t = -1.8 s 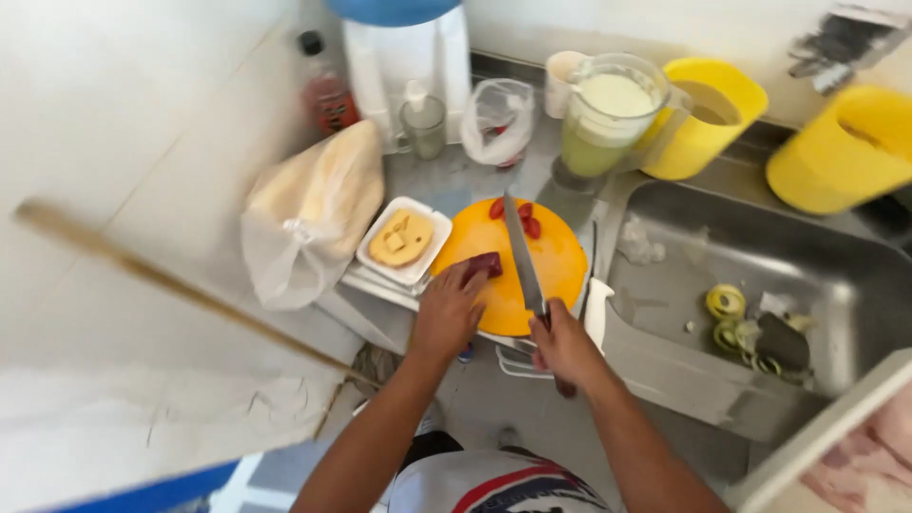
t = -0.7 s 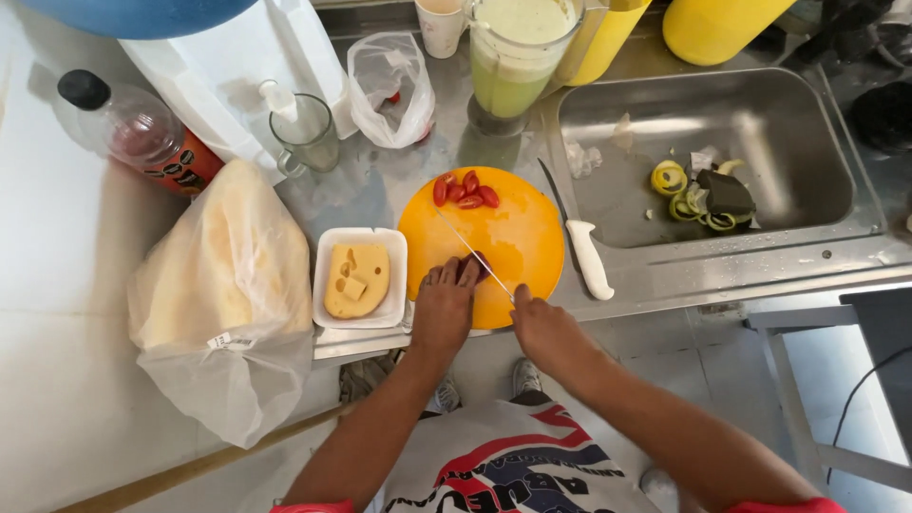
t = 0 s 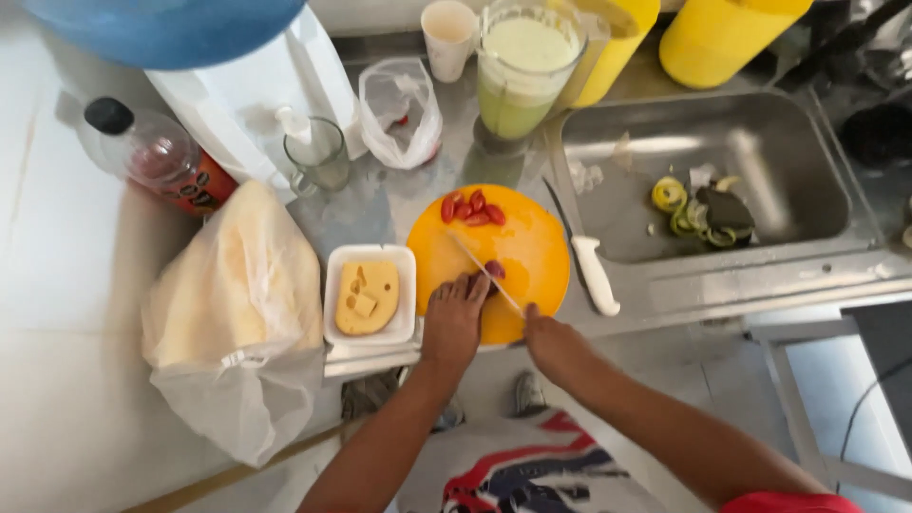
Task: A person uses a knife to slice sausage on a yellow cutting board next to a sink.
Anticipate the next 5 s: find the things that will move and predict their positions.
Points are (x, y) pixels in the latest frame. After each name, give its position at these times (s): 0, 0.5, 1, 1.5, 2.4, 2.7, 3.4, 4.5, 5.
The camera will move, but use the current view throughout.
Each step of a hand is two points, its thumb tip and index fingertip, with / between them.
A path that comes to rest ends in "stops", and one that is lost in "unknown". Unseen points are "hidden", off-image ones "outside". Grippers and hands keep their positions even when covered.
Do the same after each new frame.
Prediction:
large knife with dark handle: (497, 284) (513, 296) (505, 291) (500, 283) (509, 299) (478, 273) (524, 296) (519, 312) (508, 298)
right hand: (533, 331)/(531, 317) (544, 347)/(555, 344) (539, 350)/(546, 344) (532, 338)/(531, 321) (547, 355)/(552, 350) (523, 328)/(523, 312) (554, 344)/(563, 339) (546, 358)/(546, 335) (537, 351)/(548, 345)

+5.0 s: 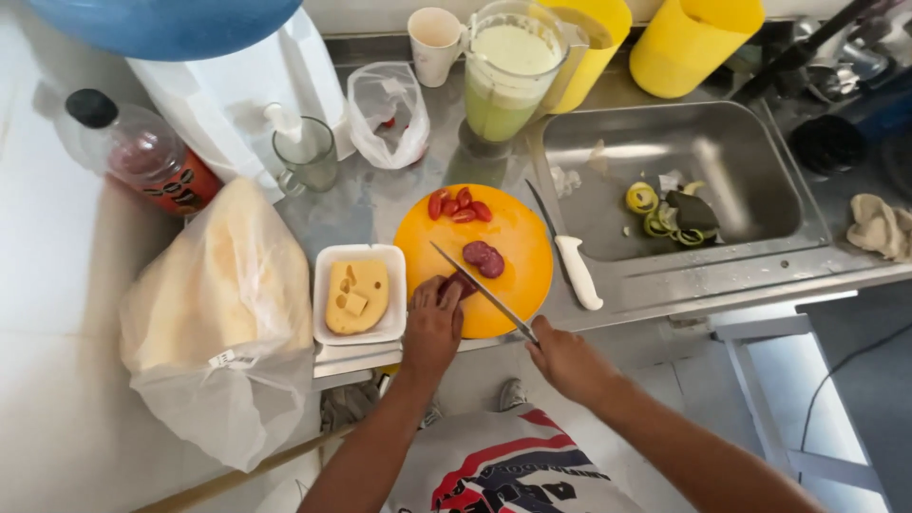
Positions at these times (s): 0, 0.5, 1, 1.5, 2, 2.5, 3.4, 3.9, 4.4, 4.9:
large knife with dark handle: (493, 298) (462, 283) (509, 319) (486, 305) (468, 292) (509, 319) (461, 294) (504, 322) (490, 314) (461, 295)
right hand: (523, 349)/(533, 343) (502, 337)/(500, 316) (533, 361)/(539, 350) (523, 355)/(532, 353) (514, 341)/(512, 323) (541, 358)/(547, 345) (503, 343)/(502, 323) (540, 366)/(542, 353) (525, 364)/(532, 361) (504, 344)/(502, 331)

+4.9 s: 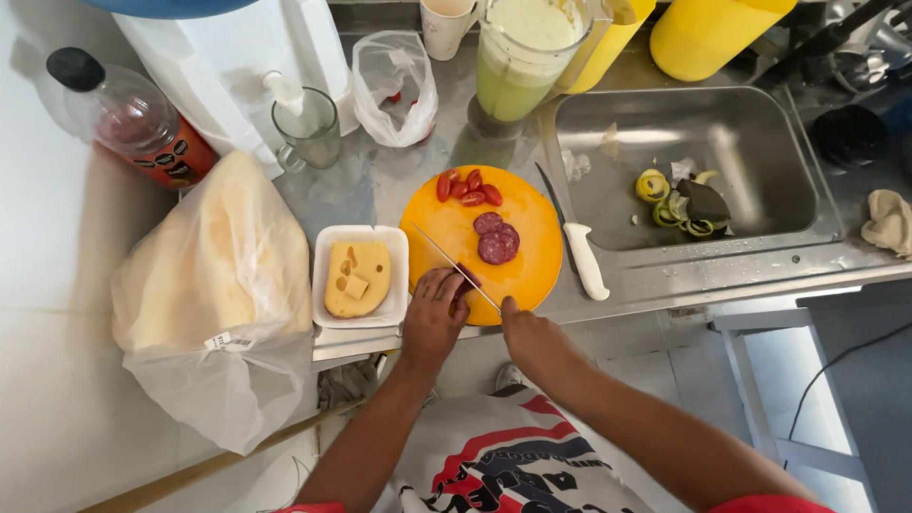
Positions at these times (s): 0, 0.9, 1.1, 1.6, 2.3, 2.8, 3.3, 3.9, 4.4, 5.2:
large knife with dark handle: (467, 279) (508, 298) (510, 289) (495, 300) (476, 283) (500, 288) (469, 288) (512, 321) (490, 294) (466, 278)
right hand: (510, 331)/(508, 318) (541, 341)/(548, 337) (539, 342)/(547, 339) (529, 356)/(536, 346) (518, 331)/(513, 315) (527, 337)/(534, 324) (516, 353)/(511, 327) (540, 365)/(541, 346) (521, 341)/(529, 333) (504, 328)/(504, 307)

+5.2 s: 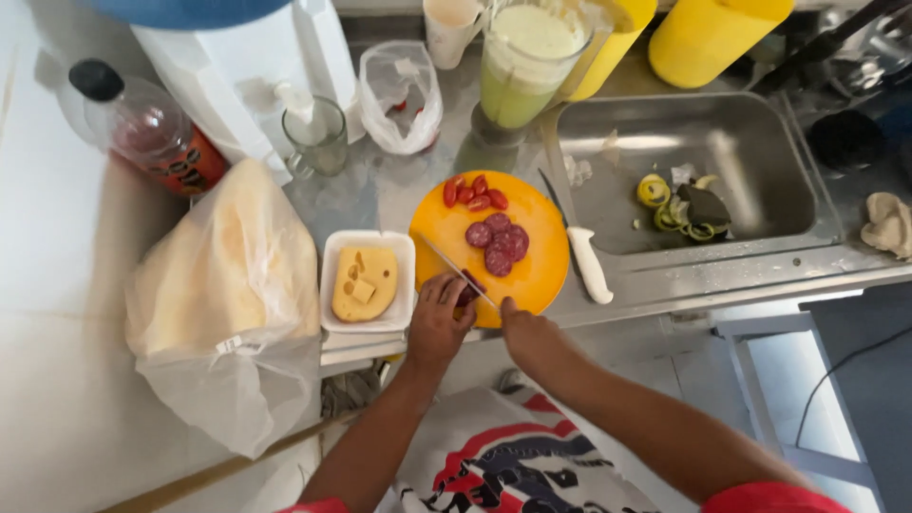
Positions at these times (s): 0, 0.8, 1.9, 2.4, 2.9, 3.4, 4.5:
large knife with dark handle: (472, 282) (510, 294) (493, 309) (516, 304) (497, 306) (477, 292) (515, 294)
right hand: (510, 331)/(509, 311) (540, 344)/(549, 340) (530, 355)/(526, 331) (547, 351)/(553, 350) (525, 360)/(532, 347) (511, 339)/(513, 320) (534, 348)/(542, 340)

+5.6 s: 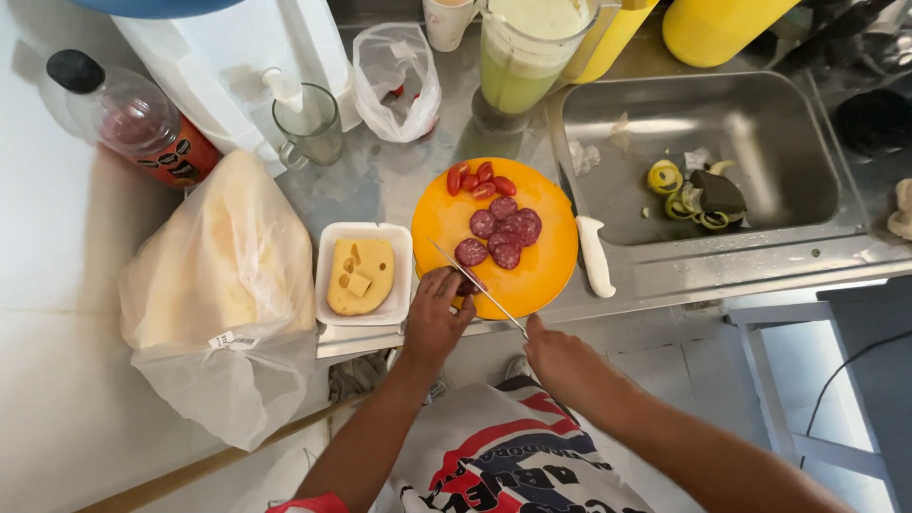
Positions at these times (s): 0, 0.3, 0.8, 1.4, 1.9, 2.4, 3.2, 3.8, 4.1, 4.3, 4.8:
large knife with dark handle: (489, 296) (489, 298) (469, 277) (520, 325) (517, 314) (513, 311) (517, 305) (532, 256) (529, 253) (532, 253) (537, 245)
dark red sausage piece: (465, 284) (466, 285) (464, 284) (466, 279) (467, 283) (458, 287) (443, 273) (434, 265) (429, 262) stops
left hand: (468, 296)/(465, 275) (468, 297)/(463, 275) (471, 294)/(467, 275) (470, 293)/(464, 275) (477, 293)/(466, 276) (475, 296)/(460, 279) (466, 283)/(434, 259) (464, 280)/(469, 248) (473, 280)/(490, 260) (488, 279)/(495, 278) (506, 305)/(498, 275)
right hand: (522, 349)/(524, 327) (518, 344)/(517, 321) (511, 339)/(509, 314) (551, 379)/(555, 361) (545, 358)/(552, 357) (543, 359)/(549, 357) (541, 351)/(546, 341) (526, 332)/(544, 320) (521, 327)/(537, 312) (522, 332)/(538, 317) (519, 320)/(538, 306)

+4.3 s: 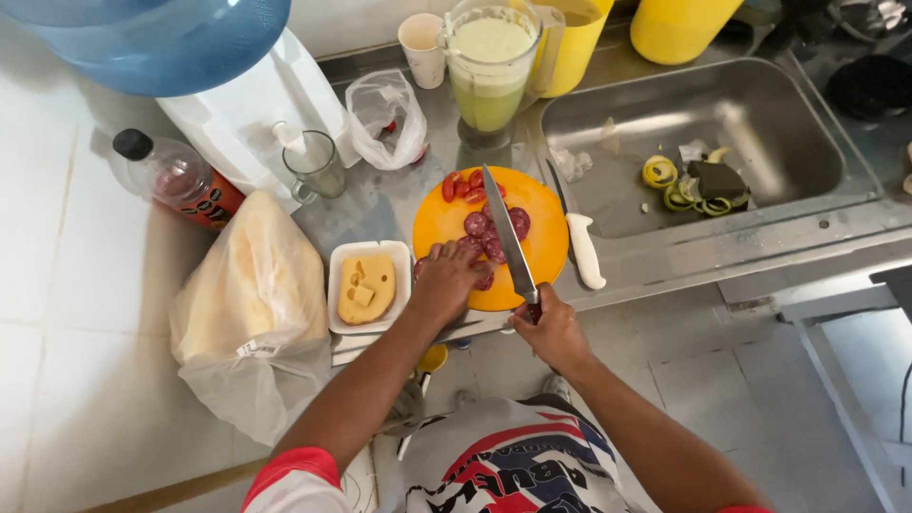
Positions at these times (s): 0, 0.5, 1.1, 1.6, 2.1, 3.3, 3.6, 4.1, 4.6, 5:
large knife with dark handle: (513, 251) (517, 244) (498, 231) (612, 169) (637, 116) (521, 284) (523, 284) (520, 301) stops
dark red sausage piece: (422, 268) (422, 268) (422, 268) (422, 268) (435, 260) (454, 282) (456, 282) (468, 280) (464, 271) (452, 269)
left hand: (473, 278)/(483, 278) (497, 303)/(487, 277) (503, 310)/(492, 283) (489, 261)/(478, 235) (440, 277)/(425, 247) (463, 287)/(460, 273) (467, 294)/(463, 270) (479, 297)/(469, 271) (475, 286)/(467, 266) (467, 282)/(456, 266)
right hand: (511, 325)/(526, 310) (508, 315)/(525, 300) (514, 294)/(523, 283) (596, 232)/(614, 226) (626, 167)/(631, 163) (549, 327)/(566, 326) (549, 334)/(567, 333) (548, 344)/(563, 342) (543, 338)/(556, 333) (548, 344)/(560, 335)

